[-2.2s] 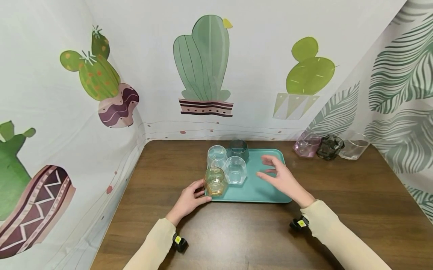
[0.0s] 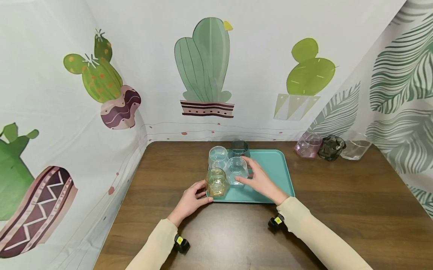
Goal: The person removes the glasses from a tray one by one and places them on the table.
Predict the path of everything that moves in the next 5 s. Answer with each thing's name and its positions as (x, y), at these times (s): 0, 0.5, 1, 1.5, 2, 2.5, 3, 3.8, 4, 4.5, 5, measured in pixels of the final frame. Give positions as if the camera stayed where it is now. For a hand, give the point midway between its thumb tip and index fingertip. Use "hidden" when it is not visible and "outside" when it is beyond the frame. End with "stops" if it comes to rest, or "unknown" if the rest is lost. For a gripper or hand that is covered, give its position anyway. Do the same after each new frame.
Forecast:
wide clear faceted glass: (236, 171) (239, 173) (246, 175) (255, 175) (265, 174) (277, 172) (292, 167) (315, 166) (321, 166) (336, 168) (351, 167)
right hand: (238, 167) (241, 170) (248, 172) (258, 172) (268, 171) (282, 168) (297, 164) (323, 163) (329, 163) (344, 165) (359, 165)

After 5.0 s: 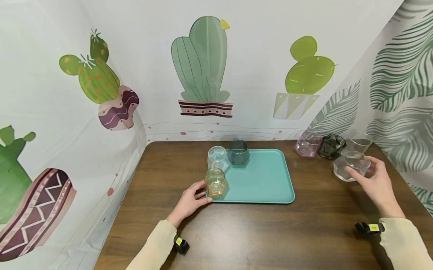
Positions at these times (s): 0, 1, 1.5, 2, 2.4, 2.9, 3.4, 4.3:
wide clear faceted glass: (351, 167) (368, 166) stops
right hand: (359, 164) (379, 163) (380, 162) (378, 162) (387, 166) (379, 169) (358, 171) (326, 171)

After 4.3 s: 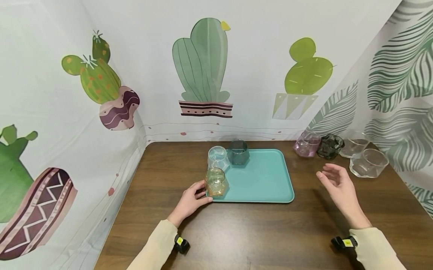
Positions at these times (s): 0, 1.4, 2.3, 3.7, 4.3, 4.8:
smoky gray faceted glass: (238, 152) (238, 152) (238, 152) (239, 153) (244, 157) (252, 161)
right hand: (325, 170) (273, 154) (248, 150) (240, 150) (245, 154) (252, 157)

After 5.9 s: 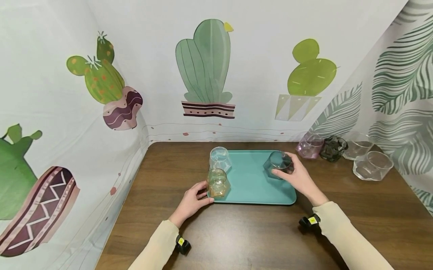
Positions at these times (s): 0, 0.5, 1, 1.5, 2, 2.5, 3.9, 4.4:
smoky gray faceted glass: (278, 165) (302, 162) (324, 164) (336, 165) (340, 165) (342, 165) stops
right hand: (280, 162) (305, 159) (326, 160) (340, 162) (346, 162) (349, 163) (355, 167) (354, 166)

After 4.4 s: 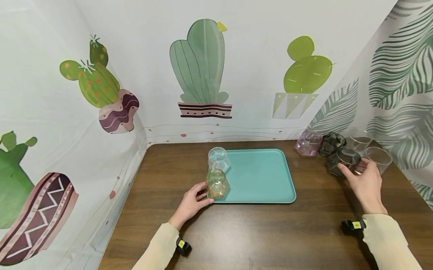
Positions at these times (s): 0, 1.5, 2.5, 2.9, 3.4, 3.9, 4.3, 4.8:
right hand: (353, 163) (329, 161) (268, 157) (251, 157) (235, 158) (225, 157) (221, 157) (219, 157)

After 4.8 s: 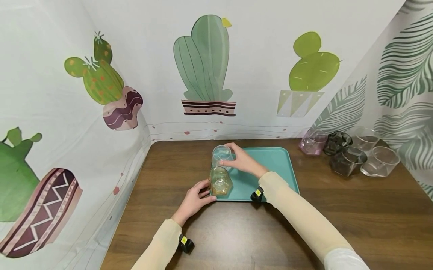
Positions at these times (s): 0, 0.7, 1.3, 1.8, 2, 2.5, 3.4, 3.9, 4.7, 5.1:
iridescent pale blue faceted glass: (223, 157) (235, 162) (250, 165) (266, 166) (272, 166) (289, 166) (316, 162) (317, 164) (318, 164) (321, 162)
right hand: (223, 155) (236, 158) (251, 161) (267, 162) (274, 162) (294, 161) (324, 158) (323, 161) (329, 161) (330, 160)

